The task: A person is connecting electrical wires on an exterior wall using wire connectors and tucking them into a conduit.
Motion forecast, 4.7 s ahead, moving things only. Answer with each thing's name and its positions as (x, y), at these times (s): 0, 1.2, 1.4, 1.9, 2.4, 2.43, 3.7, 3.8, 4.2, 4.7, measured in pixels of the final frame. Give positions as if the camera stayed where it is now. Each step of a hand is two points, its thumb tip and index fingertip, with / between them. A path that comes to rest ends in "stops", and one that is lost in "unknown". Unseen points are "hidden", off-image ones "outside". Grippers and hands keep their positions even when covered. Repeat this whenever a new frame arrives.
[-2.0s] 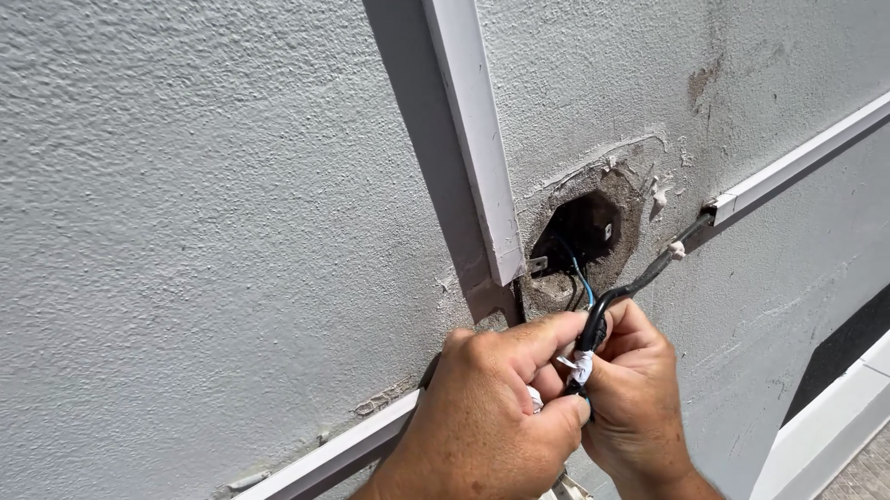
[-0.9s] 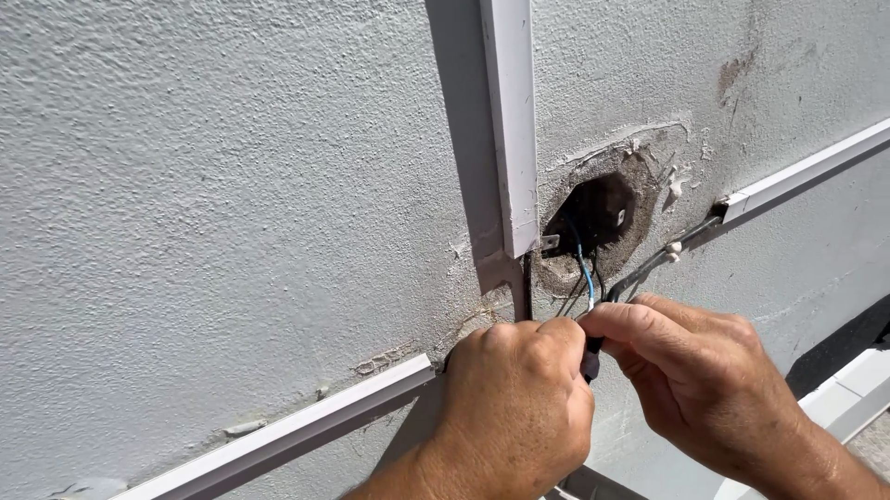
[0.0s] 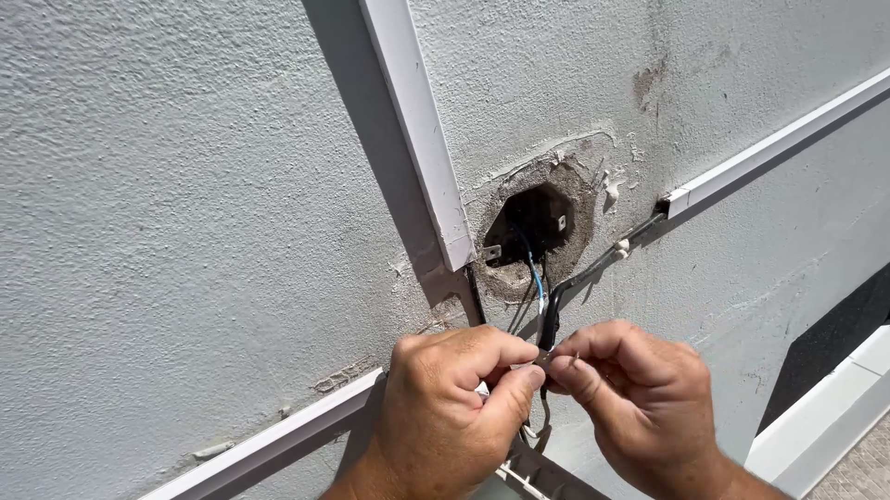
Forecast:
bundle of black and blue electrical wires: (548, 331) (549, 330) (552, 329) (549, 330) (547, 329) (547, 329) (560, 323) (559, 321) (547, 313) (556, 310)
white electrical tape: (545, 360) (547, 364) (551, 364) (549, 361) (543, 357) (542, 354) (564, 352) (563, 351) (545, 344) (553, 339)
left hand: (539, 365)/(537, 360) (512, 351)/(537, 328) (539, 346)/(536, 340) (528, 341)/(523, 371) (499, 381)/(516, 414) (497, 386)/(517, 413) (579, 354)/(551, 379) (566, 342)/(552, 373) (546, 359)/(521, 370) (550, 352)/(529, 367)
right hand: (554, 364)/(560, 366) (529, 345)/(533, 363) (520, 338)/(529, 358) (531, 338)/(552, 361) (553, 389)/(557, 363) (546, 392)/(548, 358) (582, 342)/(563, 347) (584, 337)/(561, 341) (580, 341)/(560, 345) (578, 326)/(585, 344)

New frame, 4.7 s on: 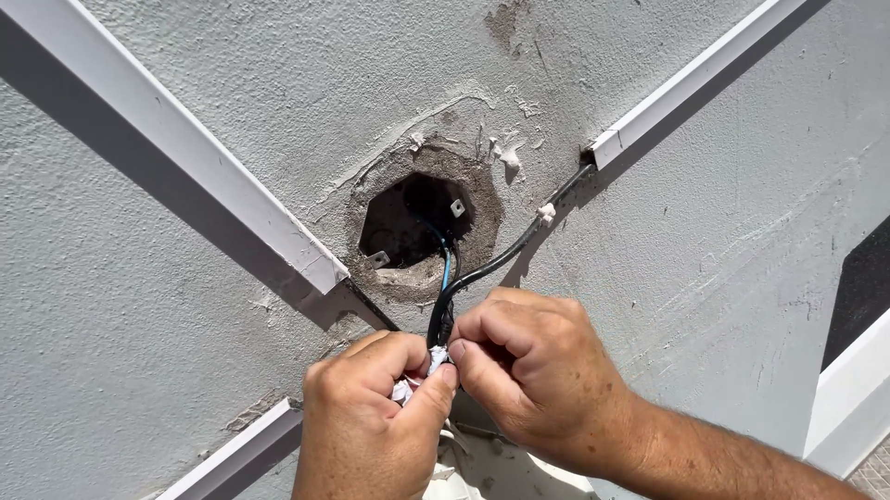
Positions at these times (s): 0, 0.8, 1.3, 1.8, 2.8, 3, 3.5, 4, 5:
white electrical tape: (438, 357) (446, 363) (446, 367) (443, 362) (439, 362) (438, 363) (440, 367) (437, 364) (456, 366)
left hand: (448, 366)/(415, 392) (445, 373)/(418, 393) (439, 382)/(416, 395) (450, 377)/(416, 392) (439, 390)/(415, 393) (420, 386)/(396, 411) (390, 356)/(408, 329) (415, 373)/(405, 383) (413, 368)/(409, 390)
right hand: (456, 341)/(467, 359) (466, 340)/(484, 351) (473, 348)/(495, 361) (470, 348)/(462, 365) (426, 342)/(422, 348) (424, 334)/(423, 348) (461, 339)/(478, 365) (420, 369)/(405, 334) (479, 350)/(483, 363)

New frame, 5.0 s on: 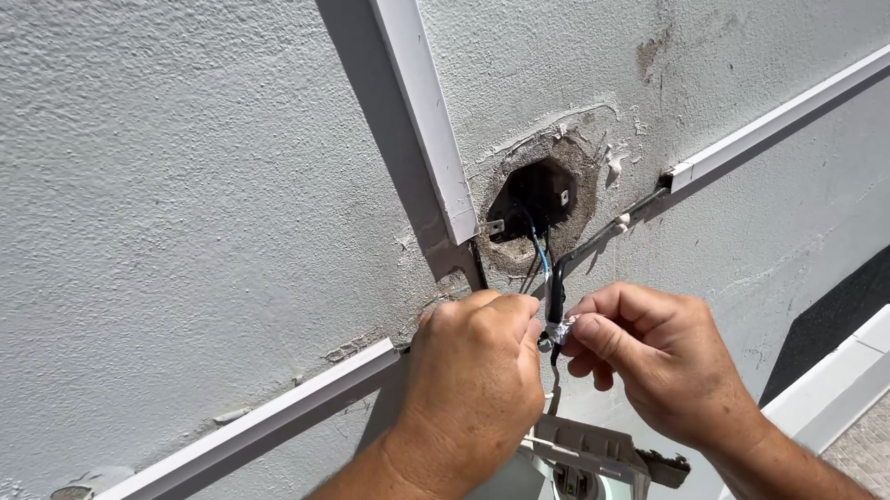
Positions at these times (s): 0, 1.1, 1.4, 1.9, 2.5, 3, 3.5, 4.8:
left hand: (526, 324)/(520, 344) (504, 342)/(522, 336) (531, 306)/(533, 334) (500, 333)/(516, 355) (496, 373)/(514, 352) (554, 365)/(538, 370) (557, 376)/(557, 409) (495, 389)/(518, 379)
right hand: (574, 321)/(571, 335) (541, 310)/(575, 338) (532, 298)/(594, 325) (596, 288)/(608, 268) (543, 289)/(535, 278) (555, 273)/(539, 267) (566, 333)/(573, 339) (574, 328)/(568, 319)

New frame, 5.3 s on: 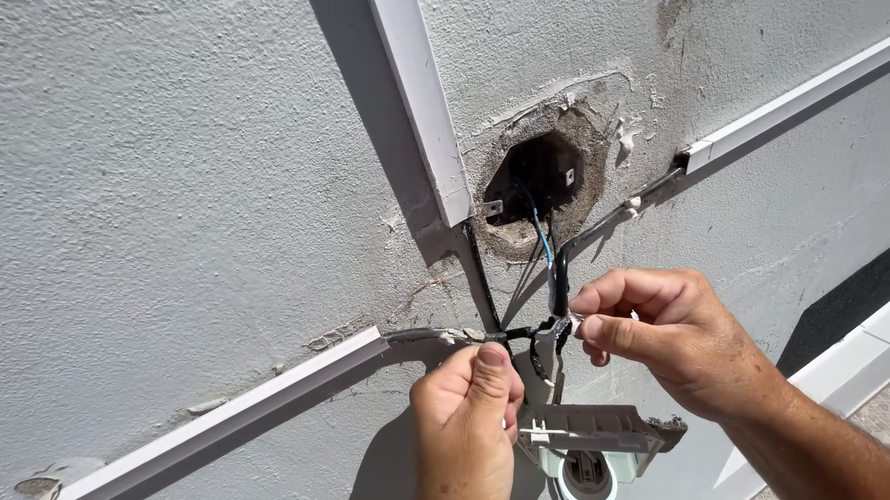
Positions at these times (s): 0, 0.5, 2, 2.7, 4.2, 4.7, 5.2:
bundle of black and blue electrical wires: (559, 294) (561, 295) (555, 300) (553, 302) (562, 284) (548, 274) (566, 290)
white electrical tape: (574, 322) (576, 327) (563, 326) (557, 335) (563, 319) (540, 308) (567, 332)
left hand: (494, 344)/(513, 394) (543, 345)/(540, 340) (508, 349)/(517, 345) (521, 352)/(524, 369) (545, 342)/(535, 369) (539, 336)/(531, 367) (541, 368)/(528, 390)
right hand: (586, 328)/(576, 314) (588, 333)/(583, 325) (550, 313)/(579, 309) (551, 370)/(568, 355) (568, 352)/(617, 376) (546, 335)/(589, 360) (563, 369)/(585, 373)

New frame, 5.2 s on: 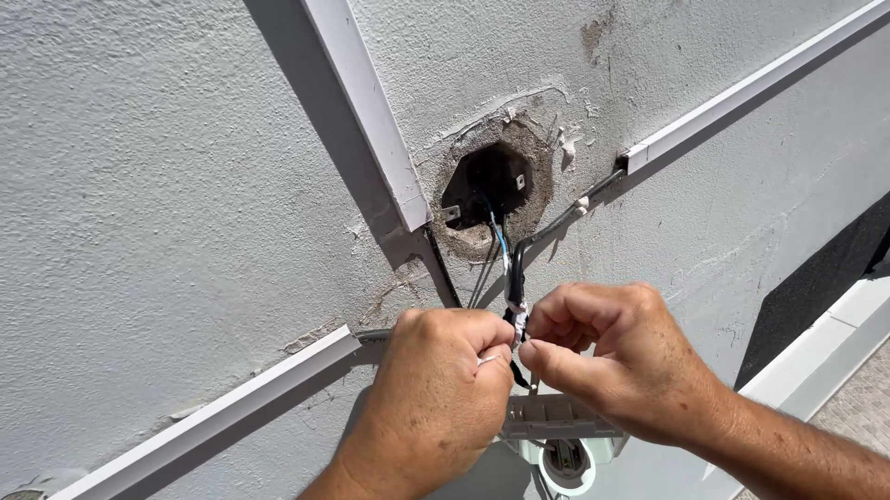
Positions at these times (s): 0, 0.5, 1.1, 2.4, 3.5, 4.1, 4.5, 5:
bundle of black and blue electrical wires: (515, 283) (503, 282) (511, 275) (502, 269) (514, 268) (512, 269) (512, 271) (501, 274)
white electrical tape: (517, 321) (507, 311) (522, 305) (515, 298) (528, 303) (524, 310) (521, 312) (499, 303)
left hand: (496, 356)/(483, 376) (455, 336)/(460, 338) (528, 328)/(487, 307) (485, 311)/(475, 322) (498, 307)/(477, 336) (497, 307)/(480, 325) (498, 312)/(483, 332) (493, 320)/(476, 345)
right hand: (515, 355)/(536, 358) (497, 333)/(548, 350) (524, 334)/(540, 337) (526, 309)/(542, 315) (536, 320)/(543, 322) (540, 330)/(540, 314) (514, 329)/(532, 316) (491, 321)/(513, 321)

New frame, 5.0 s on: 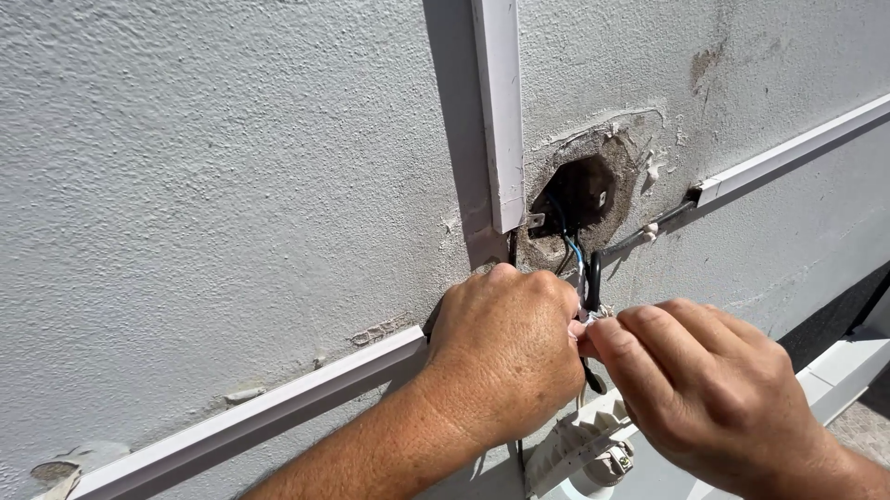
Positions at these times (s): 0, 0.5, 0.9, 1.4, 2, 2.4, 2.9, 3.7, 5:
white electrical tape: (594, 318) (606, 334) (597, 333) (647, 332) (606, 327) (607, 330) (600, 331) (602, 331) (609, 332)
left hand: (568, 335)/(549, 360) (569, 334)/(554, 353) (572, 335)/(552, 357) (565, 342)/(554, 341) (562, 346)/(549, 342) (601, 333)/(559, 334) (584, 336)/(556, 337) (588, 334)/(556, 337) (626, 340)/(607, 372)
right hand: (585, 336)/(607, 339) (643, 314)/(645, 311) (614, 338)/(618, 334) (688, 328)/(692, 341) (609, 310)/(614, 316) (640, 310)/(640, 303) (594, 360)/(622, 373) (620, 337)/(591, 334) (618, 330)/(627, 345)

